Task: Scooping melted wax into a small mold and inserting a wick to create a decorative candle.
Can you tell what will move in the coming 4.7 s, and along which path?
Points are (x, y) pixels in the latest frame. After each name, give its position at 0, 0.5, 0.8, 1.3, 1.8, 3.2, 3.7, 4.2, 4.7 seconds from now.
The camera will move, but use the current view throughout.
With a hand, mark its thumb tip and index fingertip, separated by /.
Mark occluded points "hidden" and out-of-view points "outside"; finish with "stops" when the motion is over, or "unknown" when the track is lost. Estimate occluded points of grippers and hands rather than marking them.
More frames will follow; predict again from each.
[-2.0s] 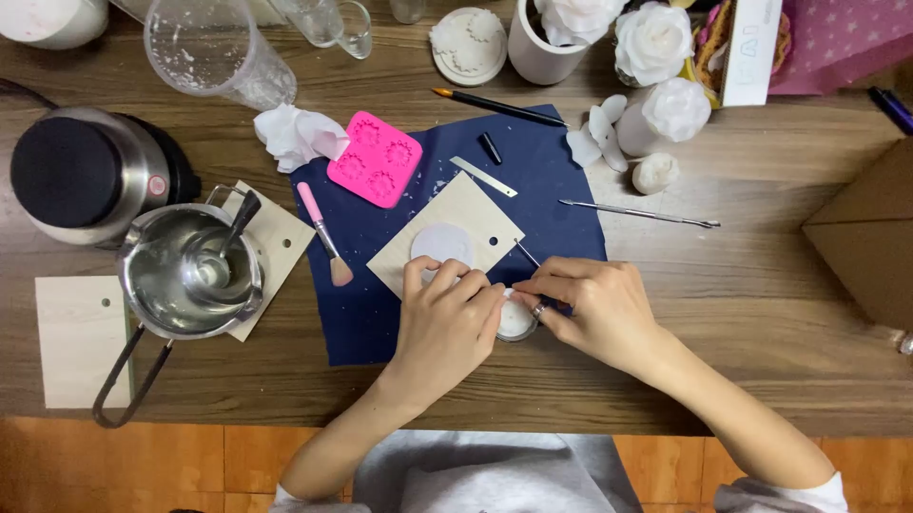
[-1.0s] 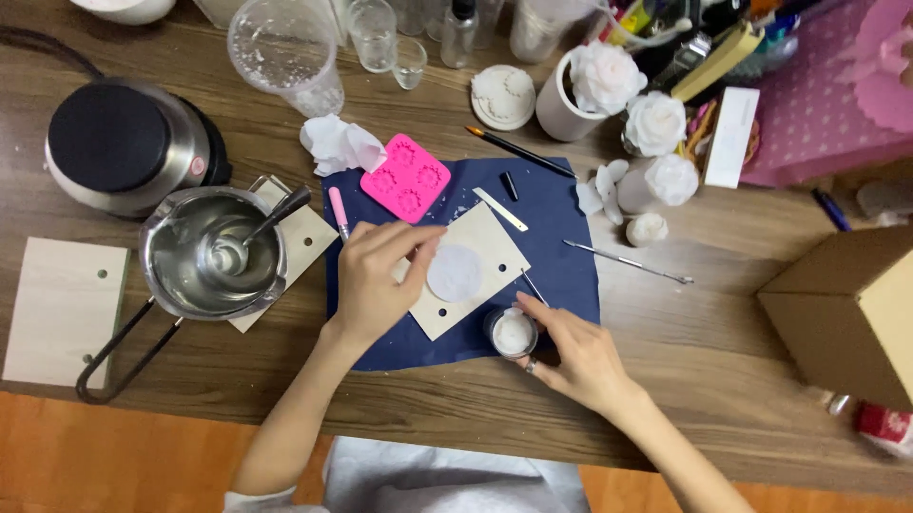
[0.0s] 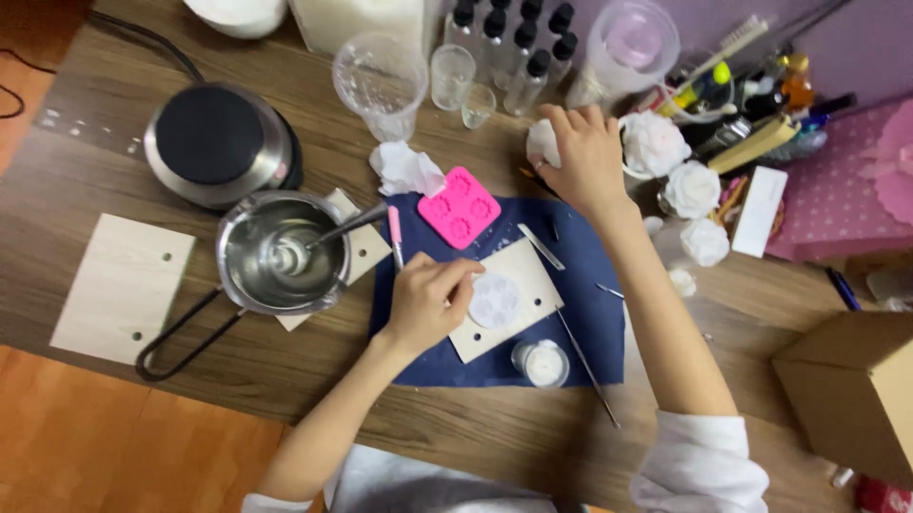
small white wax flower: hidden hidden (508, 161) (457, 254) (431, 232) (440, 230) (463, 249) stops
metal spoon: (331, 235) (331, 235) (331, 235) (331, 235) (343, 233) (397, 211) (518, 220) (535, 229) (536, 230)
left hand: (467, 274)/(485, 272) (465, 270)/(480, 271) (470, 267)/(475, 245) (452, 248)/(472, 231) (428, 236)/(432, 209) (455, 241)/(446, 203) (479, 264)/(467, 232) stops
right hand: (540, 159)/(544, 113) (539, 142)/(536, 109) (510, 180)/(504, 125) (463, 271)/(447, 213) (378, 210)/(378, 164) (453, 170)/(430, 180) (595, 197)/(564, 198) (613, 211)/(581, 211) (616, 217)/(584, 216)

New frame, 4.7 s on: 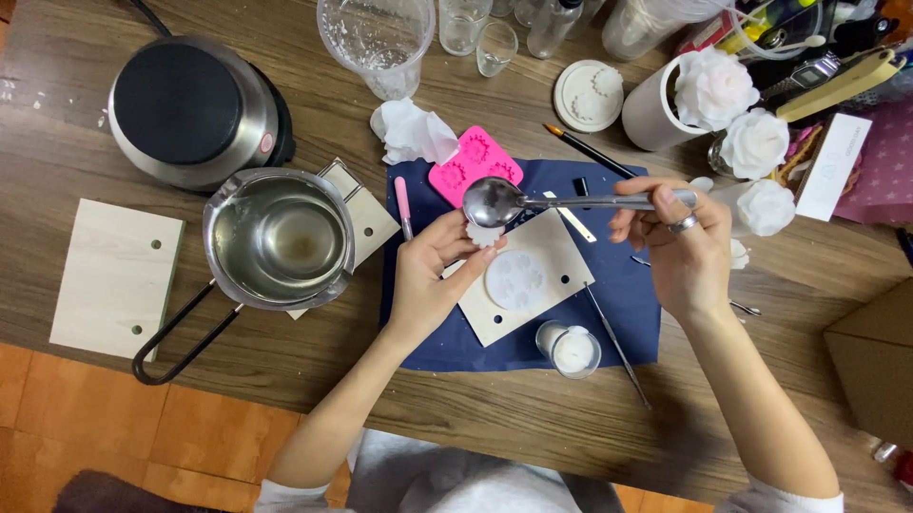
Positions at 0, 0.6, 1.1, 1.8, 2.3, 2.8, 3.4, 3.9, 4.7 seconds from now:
metal spoon: (564, 201) (564, 204) (564, 206) (564, 209) (563, 210) (562, 211) (560, 212) (559, 212) (454, 211)
right hand: (665, 189)/(623, 187) (664, 193)/(624, 189) (666, 198)/(624, 192) (663, 200)/(621, 194) (661, 202)/(620, 195) (658, 203)/(618, 198) (656, 205)/(615, 199) (656, 202)/(615, 197) (543, 173)/(507, 178)

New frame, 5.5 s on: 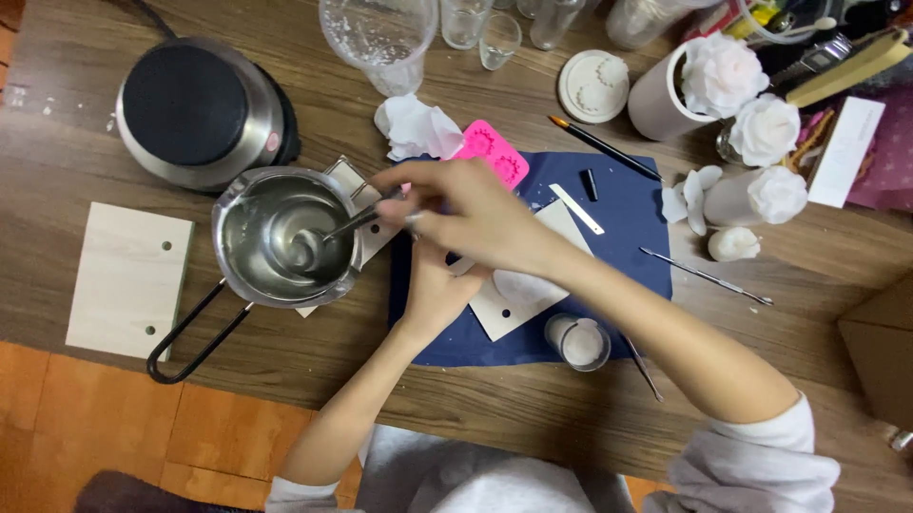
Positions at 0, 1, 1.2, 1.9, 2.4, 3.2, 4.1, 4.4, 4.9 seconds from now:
small white wax flower: hidden (591, 298) (591, 309) (586, 315) (588, 316) (607, 317) (602, 315) (602, 315) (610, 315)
left hand: (504, 250)/(490, 236) (577, 306)/(595, 278) (572, 313)/(589, 284) (568, 310)/(583, 293) (572, 308)/(588, 294) (596, 321)/(607, 294) (582, 320)/(592, 291) (587, 318)/(594, 289) (607, 304)/(623, 286)
right hand: (392, 208)/(369, 188) (610, 293)/(594, 291) (611, 307)/(597, 304) (608, 316)/(599, 315) (609, 321)/(603, 318) (624, 322)/(615, 324) (638, 304)/(614, 299) (620, 309)/(610, 306) (614, 313)/(607, 308)

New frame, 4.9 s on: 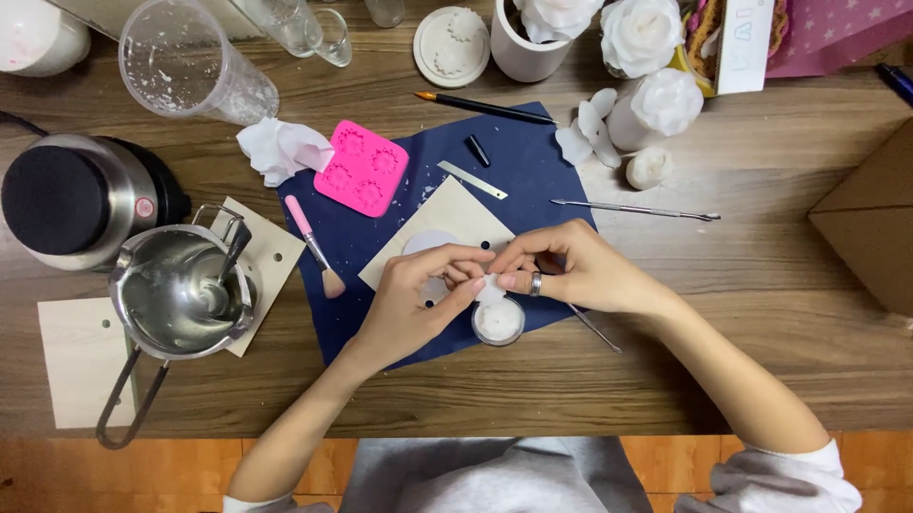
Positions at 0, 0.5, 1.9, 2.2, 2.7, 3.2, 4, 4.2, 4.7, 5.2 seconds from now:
left hand: (480, 280)/(494, 255) (472, 289)/(489, 270) (484, 317)/(487, 283) (483, 316)/(490, 286) (483, 317)/(491, 288) (482, 316)/(492, 289) (483, 316)/(494, 289) (483, 317)/(493, 290) (483, 317)/(492, 291) (488, 321)/(494, 284)
right hand: (494, 286)/(489, 282) (503, 293)/(495, 282) (510, 314)/(501, 307) (514, 318)/(501, 308) (513, 319)/(501, 306) (515, 324)/(500, 309) (513, 322)/(503, 309) (513, 321)/(501, 307) (510, 315)/(502, 308) (515, 322)/(502, 312)

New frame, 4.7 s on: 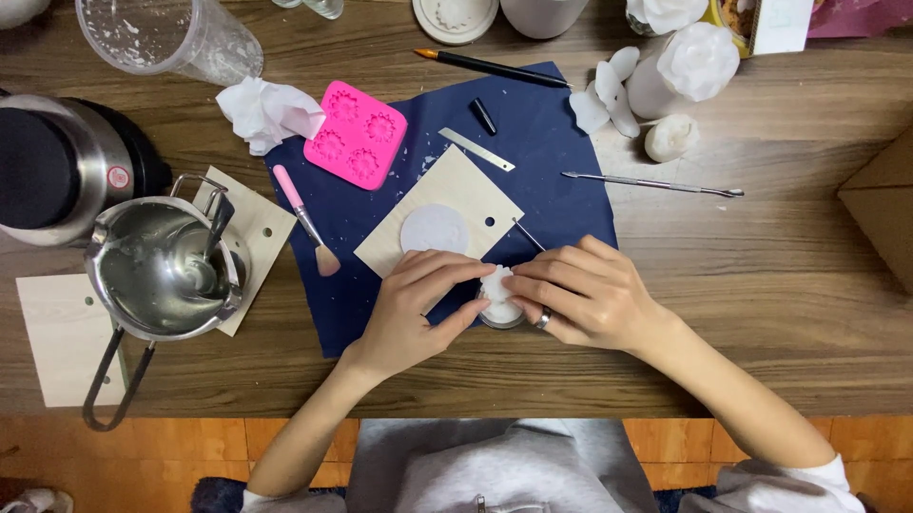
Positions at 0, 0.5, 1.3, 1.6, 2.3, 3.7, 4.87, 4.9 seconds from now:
left hand: (485, 298)/(495, 271) (491, 303)/(498, 264) (482, 308)/(478, 257) (501, 338)/(473, 259) (497, 289)/(499, 270) (496, 284)/(499, 282) stops
right hand: (515, 297)/(507, 289) (521, 306)/(506, 294) (535, 289)/(527, 275) (511, 339)/(511, 249) (496, 354)/(517, 249) (510, 278)/(512, 279) stops

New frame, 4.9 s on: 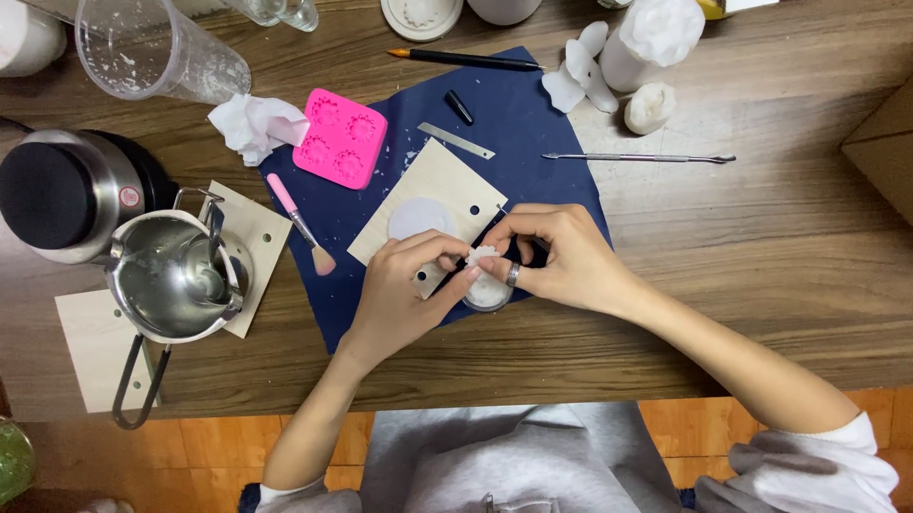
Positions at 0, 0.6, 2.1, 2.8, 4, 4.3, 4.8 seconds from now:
small glass jar candle: (486, 289) (486, 289) (486, 289) (486, 289) (486, 289) (484, 284) (442, 280)
small white wax flower: (482, 258) (482, 257) (483, 258) (480, 259) (484, 258) (484, 258) (416, 220)
left hand: (475, 268)/(477, 262) (478, 277)/(475, 262) (464, 286)/(473, 252) (496, 312)/(470, 255) (509, 313)/(449, 229) (508, 298)/(482, 240) (412, 297)/(404, 218)
right hand: (485, 259)/(485, 253) (484, 256)/(489, 255) (482, 265)/(483, 244) (479, 262)/(485, 250) (487, 248)/(485, 228) (518, 270)/(504, 227) (507, 276)/(494, 231)

